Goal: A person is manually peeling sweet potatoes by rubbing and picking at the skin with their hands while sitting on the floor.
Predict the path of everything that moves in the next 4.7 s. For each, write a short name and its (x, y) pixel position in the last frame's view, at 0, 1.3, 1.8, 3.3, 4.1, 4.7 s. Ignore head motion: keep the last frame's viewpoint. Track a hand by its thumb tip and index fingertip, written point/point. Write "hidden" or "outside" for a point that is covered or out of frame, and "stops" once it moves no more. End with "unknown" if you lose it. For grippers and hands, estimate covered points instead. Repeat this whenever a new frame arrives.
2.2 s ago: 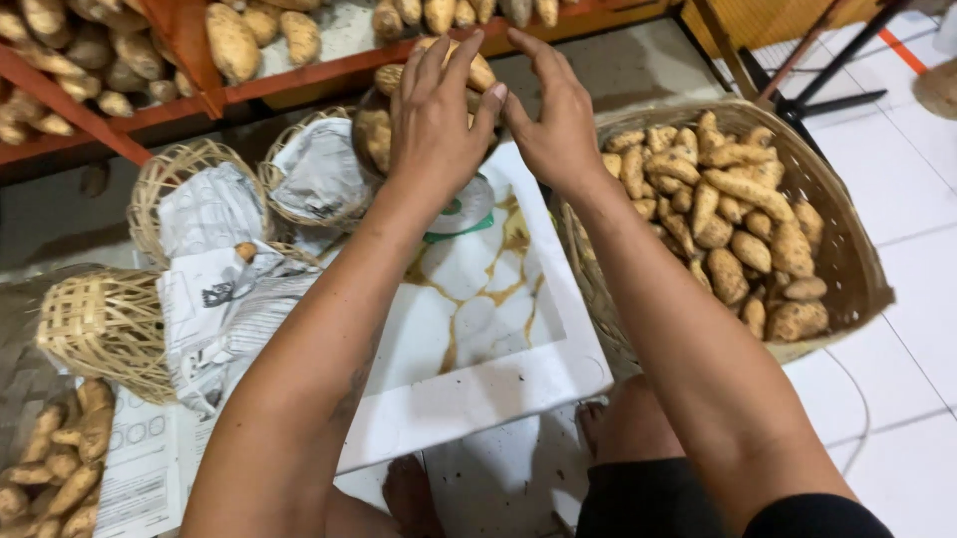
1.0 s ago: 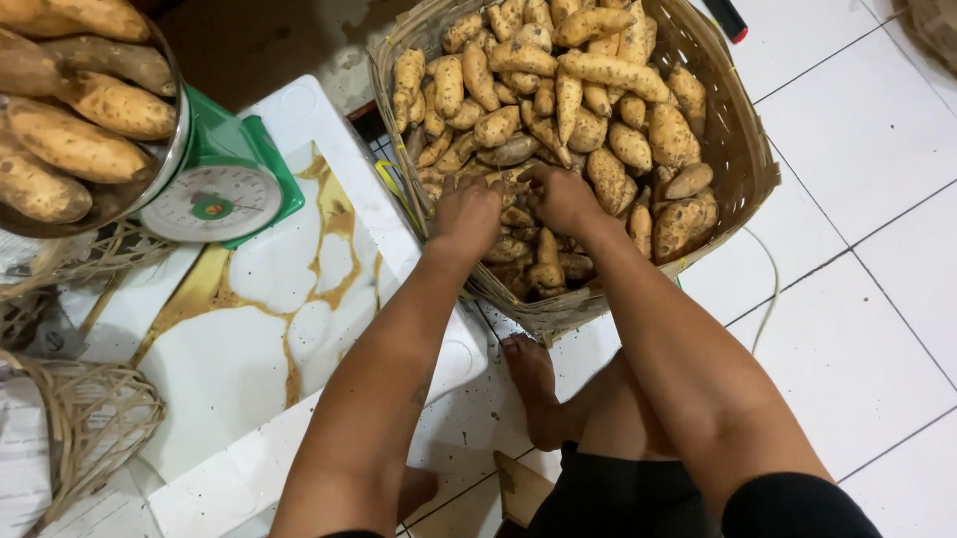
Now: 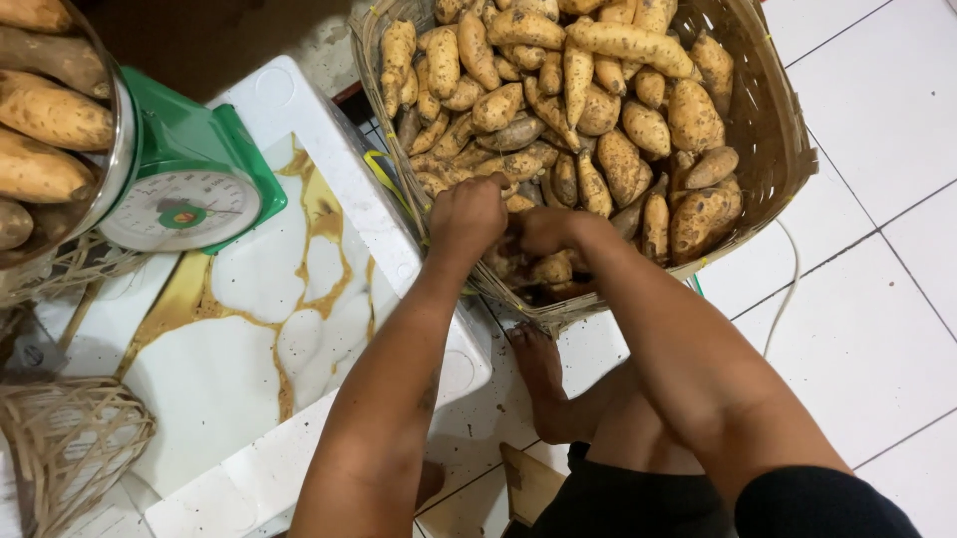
small oval sweet potato: hidden (380, 455) outside outside outside outside
left hand: (492, 201)/(502, 193) (352, 467)/(363, 376) outside outside outside outside
right hand: (518, 274)/(516, 256) (383, 507)/(378, 437) outside outside outside outside

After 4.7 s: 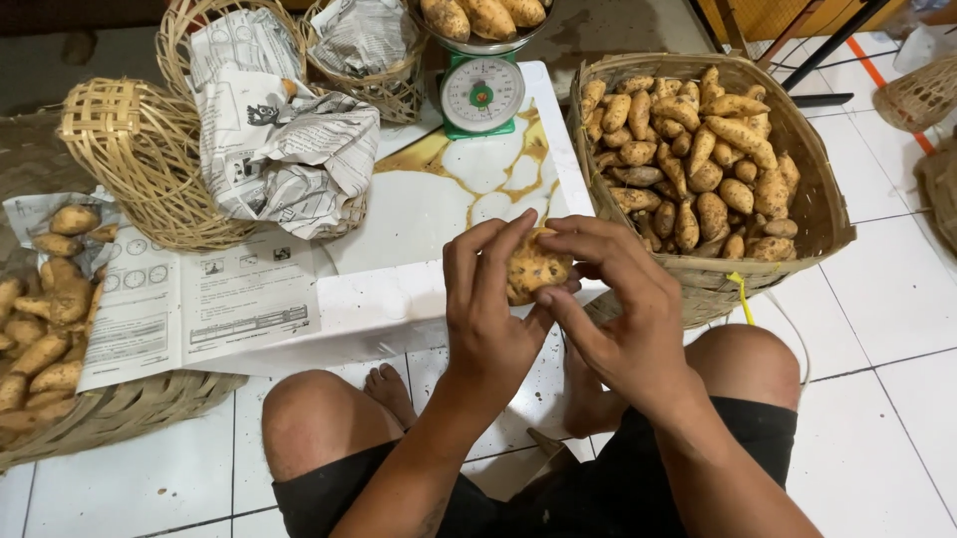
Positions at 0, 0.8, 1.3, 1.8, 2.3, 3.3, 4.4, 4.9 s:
small oval sweet potato: (535, 266) (519, 185) (511, 183) (518, 189) (534, 195) (540, 260) (540, 279) (538, 286)
left hand: (577, 275)/(532, 214) (543, 207)/(513, 124) (526, 208)/(507, 131) (538, 214)/(516, 130) (523, 203)/(517, 149) (526, 251)/(523, 211) (529, 265)/(513, 240) (523, 284)/(510, 249)
right hand: (540, 281)/(545, 238) (551, 183)/(553, 164) (549, 179)/(548, 170) (564, 189)/(553, 198) (535, 226)/(566, 176) (558, 259)/(545, 222) (560, 247)/(531, 261) (559, 286)/(526, 274)

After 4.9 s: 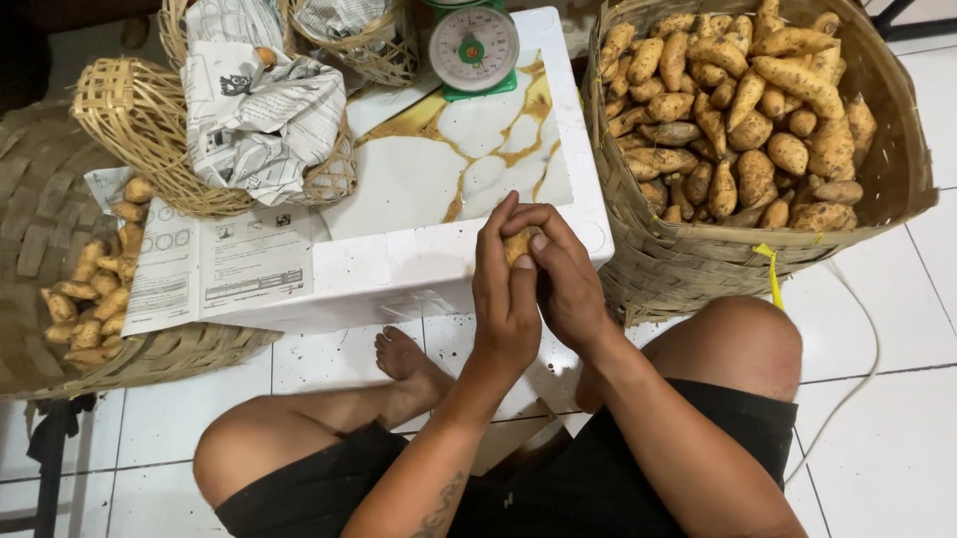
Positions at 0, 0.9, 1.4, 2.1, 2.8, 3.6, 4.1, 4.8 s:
small oval sweet potato: (522, 250) (516, 285) (517, 300) (517, 271) (522, 257) (515, 248) (507, 244) (505, 241)
left hand: (509, 247)/(502, 211) (500, 300)/(502, 245) (502, 306)/(502, 241) (529, 293)/(487, 250) (528, 267)/(499, 226) (518, 256)/(496, 213) (496, 254)/(474, 198) (493, 241)/(514, 216)
right hand: (533, 248)/(503, 236) (532, 301)/(496, 297) (522, 315)/(509, 271) (532, 287)/(547, 247) (541, 277)/(558, 244) (528, 273)/(532, 223) (516, 270)/(523, 217) (514, 234)/(493, 202)

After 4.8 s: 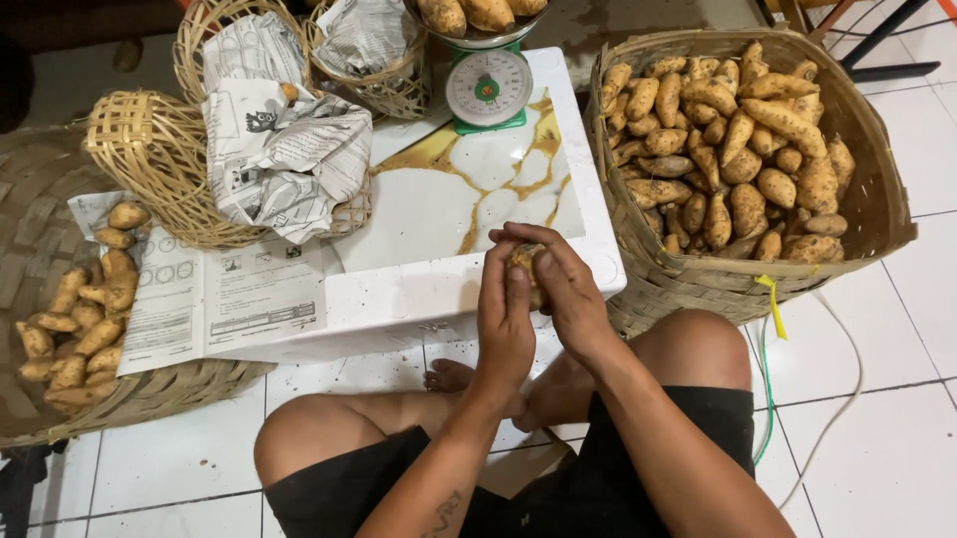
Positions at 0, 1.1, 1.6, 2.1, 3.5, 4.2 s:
small oval sweet potato: (528, 269) (535, 273) (543, 275) (534, 254) (519, 159) (532, 167)
left hand: (518, 269)/(535, 246) (547, 265)/(547, 250) (548, 263)/(550, 251) (537, 241)/(539, 231) (521, 141)/(525, 140) (518, 131)/(530, 144)
right hand: (538, 263)/(515, 231) (564, 240)/(525, 259) (578, 226)/(536, 262) (577, 214)/(521, 233) (538, 126)/(504, 123) (549, 118)/(522, 138)

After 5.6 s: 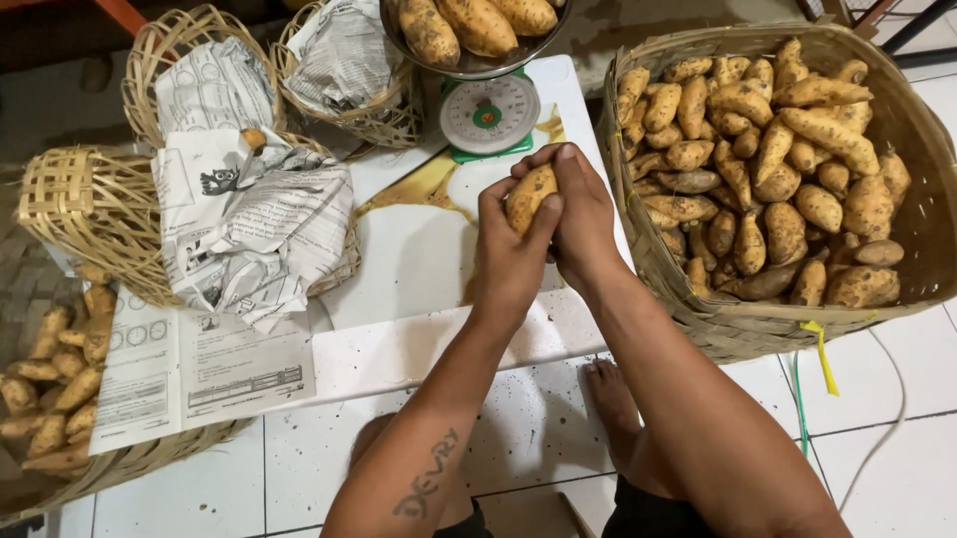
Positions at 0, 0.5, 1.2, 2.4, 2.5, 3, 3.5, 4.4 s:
small oval sweet potato: (532, 199) (494, 186) (521, 199) (545, 222) (545, 225) (544, 225) (513, 214) (514, 225)
left hand: (555, 200)/(518, 184) (475, 170)/(478, 156) (498, 189)/(506, 165) (507, 198)/(538, 192) (513, 196)/(546, 191) (517, 199)/(546, 185) (459, 198)/(492, 174) (480, 190)/(503, 181)
right hand: (572, 153)/(539, 166) (508, 186)/(497, 156) (527, 186)/(505, 162) (552, 206)/(531, 179) (550, 210)/(528, 187) (555, 188)/(538, 200) (498, 211)/(484, 182) (503, 199)/(480, 176)

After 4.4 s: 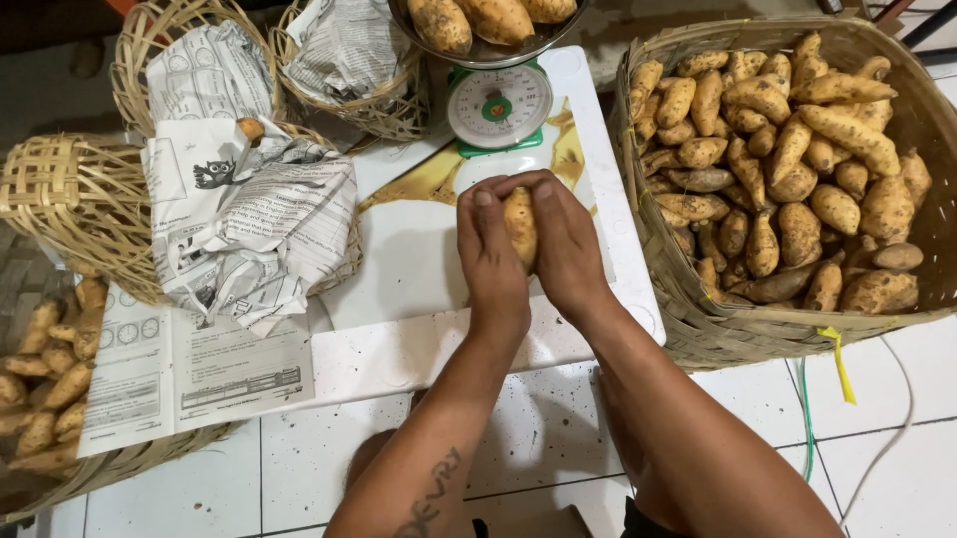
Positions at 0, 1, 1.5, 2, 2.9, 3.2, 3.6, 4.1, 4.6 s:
small oval sweet potato: (519, 227) (521, 225) (522, 224) (511, 209) (518, 212) (511, 220) (535, 227) (551, 203) (508, 173)
left hand: (483, 190)/(507, 180) (487, 201)/(517, 173) (500, 210)/(506, 183) (477, 197)/(484, 176) (514, 204)/(512, 185) (487, 202)/(481, 185) (522, 206)/(521, 195) (570, 230)/(533, 158) (504, 182)/(485, 148)
right hand: (508, 200)/(483, 174) (505, 213)/(484, 166) (506, 215)/(491, 163) (509, 220)/(495, 166) (520, 220)/(492, 164) (527, 222)/(491, 164) (544, 206)/(504, 162) (586, 175)/(546, 143) (540, 197)/(542, 165)

